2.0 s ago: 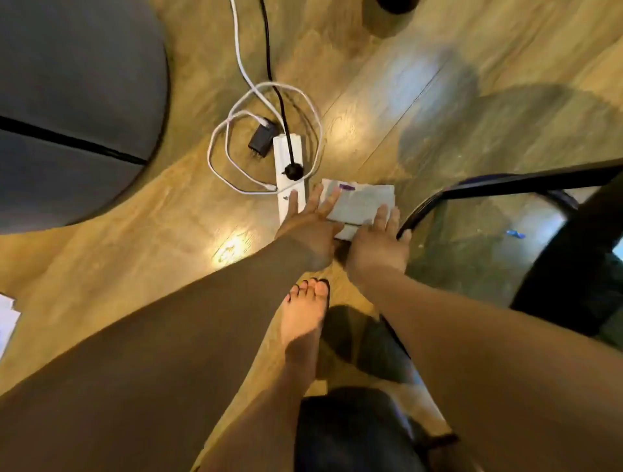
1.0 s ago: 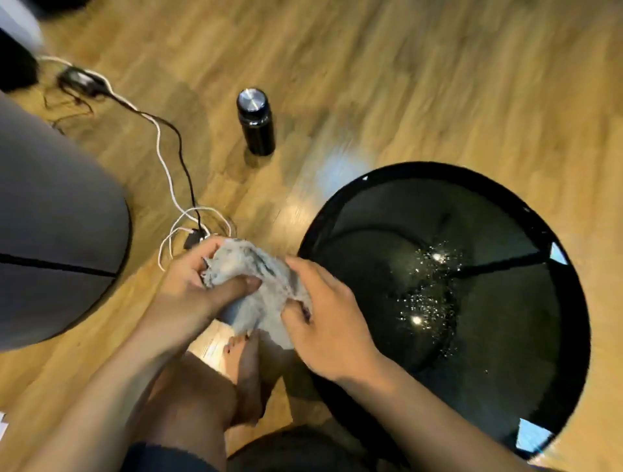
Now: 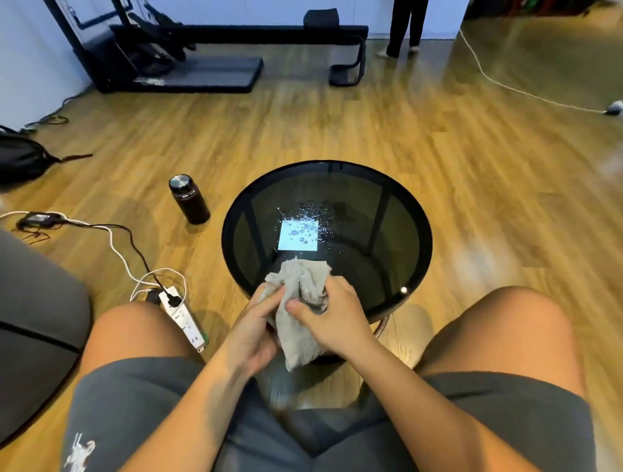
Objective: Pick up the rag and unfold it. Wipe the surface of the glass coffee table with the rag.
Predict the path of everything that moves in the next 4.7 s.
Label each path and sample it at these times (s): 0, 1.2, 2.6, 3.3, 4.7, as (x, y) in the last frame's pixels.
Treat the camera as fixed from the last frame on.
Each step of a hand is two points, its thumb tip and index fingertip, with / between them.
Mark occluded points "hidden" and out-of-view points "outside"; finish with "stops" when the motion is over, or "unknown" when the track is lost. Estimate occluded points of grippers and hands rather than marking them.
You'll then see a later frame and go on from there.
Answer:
light gray rag: (297, 307) (321, 297) (328, 250) (352, 266) (390, 239)
left hand: (288, 288)/(299, 277) (303, 288)/(308, 279) (326, 320)/(327, 273) (304, 279)/(306, 273) (279, 260)/(265, 240)
right hand: (287, 304)/(303, 285) (337, 255)/(320, 266) (331, 243)/(335, 226) (406, 242)/(409, 231) (385, 247)/(394, 231)

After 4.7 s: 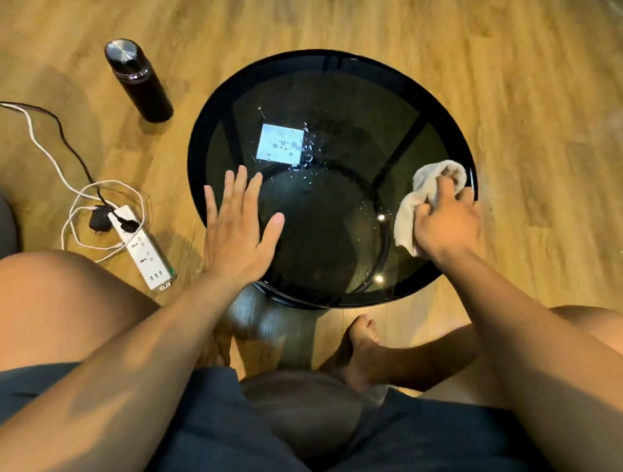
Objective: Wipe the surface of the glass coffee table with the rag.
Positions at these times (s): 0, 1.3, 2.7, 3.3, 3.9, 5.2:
light gray rag: (424, 195) (266, 245) (469, 172) (267, 216) (449, 201) (299, 264)
left hand: (276, 212)/(254, 175) (242, 193)/(236, 163) (246, 184)/(237, 161) (252, 192)/(246, 165) (250, 184)/(240, 164) (248, 183)/(240, 165)
right hand: (418, 206)/(434, 184) (250, 283)/(261, 263) (469, 184)/(489, 179) (263, 254)/(265, 231) (438, 217)/(457, 206) (279, 281)/(298, 272)

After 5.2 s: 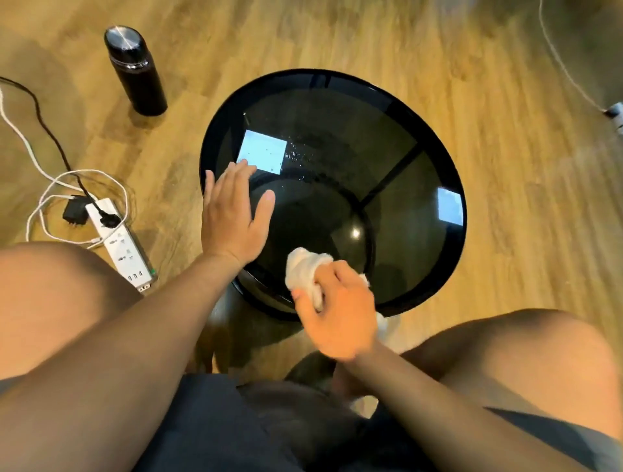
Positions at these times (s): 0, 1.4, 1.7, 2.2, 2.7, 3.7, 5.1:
light gray rag: (310, 274) (225, 113) (340, 254) (373, 281) (384, 276) (411, 228) (411, 187)
left hand: (266, 190)/(255, 171) (256, 175)/(233, 152) (289, 207)/(275, 166) (366, 251)/(367, 253) (369, 245)/(361, 257) (396, 304)/(374, 206) (292, 224)/(275, 180)
right hand: (290, 290)/(306, 282) (227, 124)/(238, 123) (275, 261)/(269, 249) (393, 243)/(358, 238) (366, 295)/(377, 246) (455, 208)/(441, 207) (413, 204)/(417, 193)

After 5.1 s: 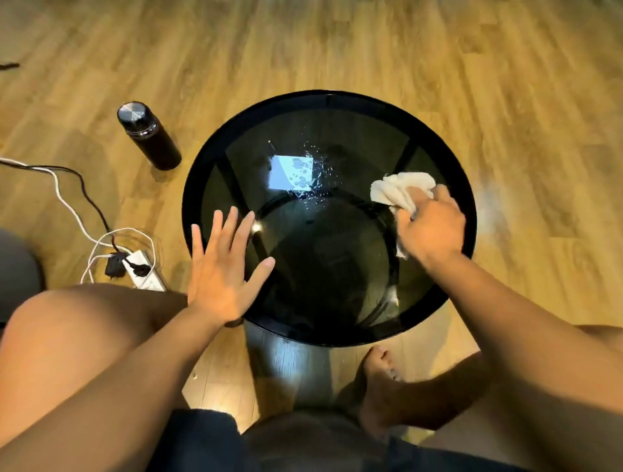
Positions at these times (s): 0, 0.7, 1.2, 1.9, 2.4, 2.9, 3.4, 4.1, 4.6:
light gray rag: (401, 192) (440, 166) (239, 217) (374, 142) (321, 163) (317, 128) (344, 138) (211, 136) (379, 100)
left hand: (270, 257)/(250, 216) (253, 222)/(234, 192) (228, 220)/(220, 189) (243, 220)/(221, 189) (226, 202)/(212, 175) (224, 202)/(204, 172) (221, 204)/(201, 176) (218, 202)/(195, 175) (215, 203)/(196, 175)
right hand: (405, 210)/(411, 196) (441, 174)/(447, 162) (229, 241)/(225, 221) (350, 151)/(375, 157) (331, 168)/(327, 153) (300, 141)/(313, 132) (356, 148)/(360, 136) (218, 148)/(219, 129) (381, 113)/(391, 108)

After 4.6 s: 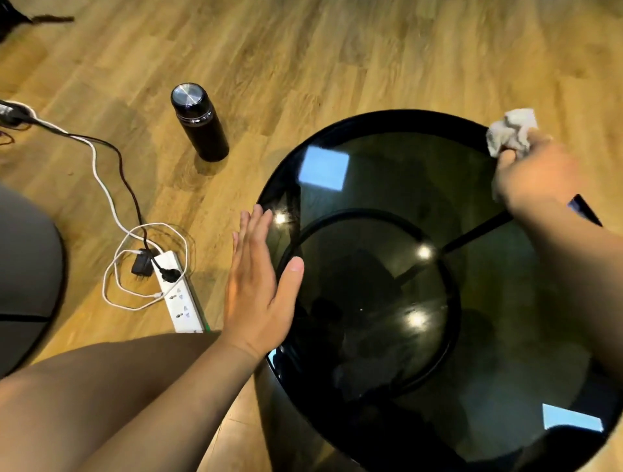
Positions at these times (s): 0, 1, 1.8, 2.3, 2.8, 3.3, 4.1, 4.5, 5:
light gray rag: (512, 136) (609, 257) (529, 313) (577, 426) (225, 313) outside outside outside outside
left hand: (296, 258)/(272, 210) (300, 255)/(284, 215) (302, 258)/(285, 217) (298, 254)/(280, 214) (204, 231)/(232, 230) (445, 452)/(424, 406) outside/(449, 461) outside/(442, 423) outside
right hand: (513, 155)/(523, 149) (619, 279)/outside (546, 349)/(548, 310) (548, 449)/(584, 426) (224, 322)/(236, 302) (521, 425)/(468, 393) outside/(538, 434) outside/(539, 427) outside

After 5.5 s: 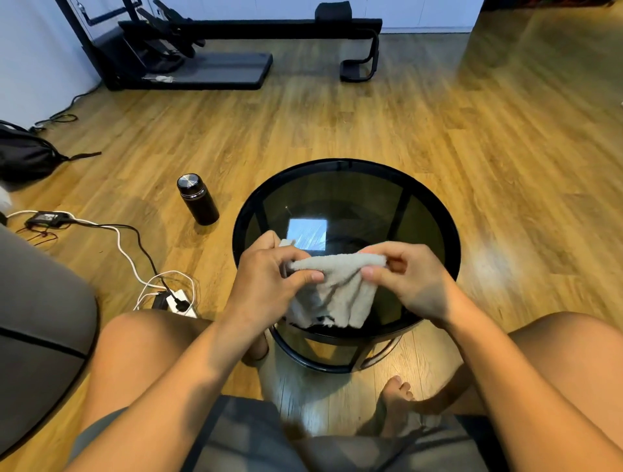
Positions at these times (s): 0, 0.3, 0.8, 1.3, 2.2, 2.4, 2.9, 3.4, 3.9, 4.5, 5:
light gray rag: (334, 287) (341, 287) (381, 294) (431, 227) (398, 208) (308, 238) (379, 179) (296, 239) (326, 165) (305, 259) (364, 321)
left hand: (324, 271)/(313, 264) (324, 248)/(318, 253) (292, 253)/(284, 238) (286, 260)/(275, 239) (267, 240)/(255, 221) (266, 239)/(256, 220) (269, 242)/(257, 222) (262, 241)/(250, 223) (269, 243)/(254, 226) (243, 228)/(248, 224) (353, 288)/(351, 289)
right hand: (362, 269)/(356, 254) (373, 236)/(364, 235) (331, 316)/(334, 288) (422, 224)/(419, 220) (383, 199)/(385, 203) (291, 254)/(290, 250) (375, 180)/(379, 176) (263, 262)/(259, 256) (326, 166)/(333, 163) (258, 282)/(255, 284) (371, 265)/(350, 275)

